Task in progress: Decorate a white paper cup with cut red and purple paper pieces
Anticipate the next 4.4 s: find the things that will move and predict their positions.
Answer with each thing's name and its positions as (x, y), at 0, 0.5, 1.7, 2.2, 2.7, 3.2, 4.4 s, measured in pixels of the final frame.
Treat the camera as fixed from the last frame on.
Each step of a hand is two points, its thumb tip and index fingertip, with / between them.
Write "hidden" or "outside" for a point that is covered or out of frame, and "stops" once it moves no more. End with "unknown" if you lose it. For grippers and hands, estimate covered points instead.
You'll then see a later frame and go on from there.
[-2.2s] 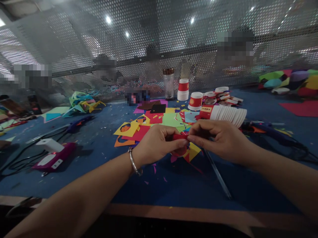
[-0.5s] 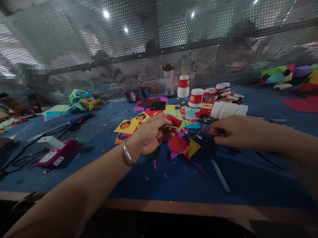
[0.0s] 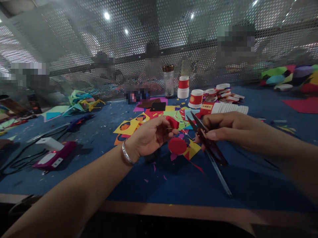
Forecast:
small red paper piece: (172, 122) (173, 123) (178, 124) (179, 123) (183, 127) stops
dark-handled scissors: (207, 139) (202, 146) (202, 142) (205, 134) (207, 136) stops
left hand: (169, 125)/(170, 125) (169, 125)/(169, 125) (183, 128)/(180, 124) (184, 126)/(172, 110) (191, 131)/(174, 113) (191, 131)/(173, 116) (186, 132)/(171, 120)
right hand: (198, 134)/(210, 141) (197, 147)/(206, 152) (195, 139)/(201, 142) (193, 116)/(197, 132) (192, 122)/(199, 135) (195, 120)/(202, 135) (191, 125)/(202, 137)

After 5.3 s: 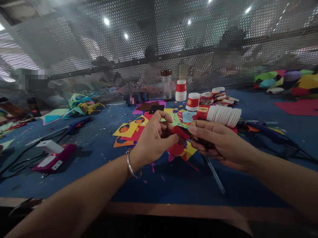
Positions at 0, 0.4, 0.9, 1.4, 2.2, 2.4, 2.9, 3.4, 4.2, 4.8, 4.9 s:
small red paper piece: (180, 133) (182, 136) (182, 139) (181, 138) (184, 127) (183, 125) (171, 121) (169, 120) (177, 125) stops
dark-handled scissors: (201, 140) (201, 139) (204, 129) (193, 130) (200, 122) (198, 123) (196, 128) (196, 137) (200, 139) stops
left hand: (185, 140)/(171, 124) (190, 140)/(177, 125) (186, 141)/(179, 138) (181, 145)/(183, 144) (188, 132)/(180, 131) (180, 126)/(176, 127) (165, 124)/(166, 123) (164, 122)/(166, 122) (179, 128)/(174, 121) (180, 129)/(169, 118) (180, 129)/(169, 119)
right hand: (184, 127)/(192, 138) (186, 125)/(198, 137) (194, 115)/(200, 128) (181, 138)/(184, 138) (188, 130)/(195, 132) (186, 132)/(195, 134) (183, 129)/(192, 138) (186, 123)/(183, 141) (189, 123)/(189, 143) stops

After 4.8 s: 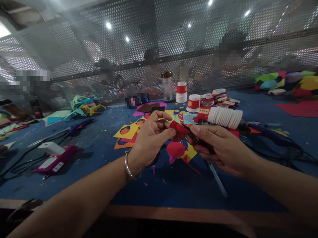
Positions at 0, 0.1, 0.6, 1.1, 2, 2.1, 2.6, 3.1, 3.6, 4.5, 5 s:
small red paper piece: (178, 128) (179, 128) (179, 129) (180, 132) (182, 135) (182, 135) (183, 136) (183, 138) (178, 135) (179, 135) (181, 131)
left hand: (180, 131)/(169, 120) (181, 131)/(169, 121) (179, 132)/(168, 122) (180, 136)/(169, 123) (184, 138)/(169, 126) (184, 139)/(170, 126) (184, 140)/(170, 127) (181, 140)/(170, 127) (177, 136)/(173, 127) (176, 138)/(177, 131) (187, 138)/(180, 130)
right hand: (189, 125)/(189, 145) (188, 125)/(189, 145) (187, 126)/(190, 146) (186, 127)/(188, 146) (185, 125)/(195, 139) (184, 126)/(194, 139) (183, 128)/(188, 139) (185, 125)/(192, 138) (197, 130)/(206, 130) (183, 136)/(188, 145) (185, 136)/(192, 148)

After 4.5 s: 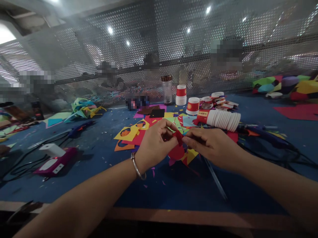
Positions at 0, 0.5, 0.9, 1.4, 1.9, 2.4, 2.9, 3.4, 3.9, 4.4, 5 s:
left hand: (176, 140)/(176, 133) (186, 140)/(179, 132) (184, 135)/(177, 136) (178, 133)/(174, 135) (181, 135)/(179, 136) (180, 134)/(178, 137) (178, 133)/(180, 134) (192, 144)/(186, 138) (190, 143)/(183, 136) (187, 144)/(178, 137) (190, 139)/(181, 138)
right hand: (182, 138)/(187, 147) (184, 138)/(191, 150) (183, 138)/(188, 149) (187, 139)/(181, 136) (186, 138)/(187, 142) (187, 139)/(187, 143) (184, 140)/(183, 143) (186, 139)/(189, 144) stops

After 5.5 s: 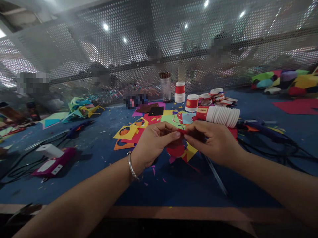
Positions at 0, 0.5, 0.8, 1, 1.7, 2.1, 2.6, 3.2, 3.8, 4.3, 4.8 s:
left hand: (189, 135)/(179, 135) (186, 135)/(177, 137) (183, 135)/(178, 136) (182, 135)/(181, 136) (184, 137)/(178, 134) (183, 136)/(177, 132) (183, 136)/(177, 129) (188, 138)/(178, 131) (177, 142)/(183, 140) (187, 135)/(180, 136) (187, 132)/(182, 130)

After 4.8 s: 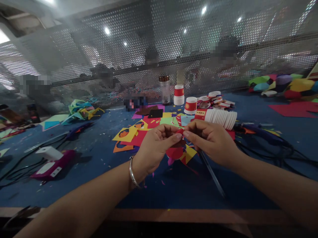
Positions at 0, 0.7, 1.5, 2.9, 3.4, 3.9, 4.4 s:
small red paper piece: (180, 134) (167, 127) (169, 127) (175, 130) (177, 132) stops
dark-handled scissors: hidden (212, 143) (200, 136) (196, 141) (195, 141) stops
left hand: (185, 135)/(179, 133) (169, 127)/(166, 125) (169, 128)/(171, 125) (177, 131)/(165, 121) (179, 134)/(165, 122) (179, 135)/(165, 127) (179, 136)/(164, 127)
right hand: (182, 134)/(187, 139) (197, 132)/(203, 135) (196, 133)/(200, 137) (182, 123)/(185, 141) (180, 128)/(186, 145) (181, 129)/(187, 146) (178, 131)/(188, 146)

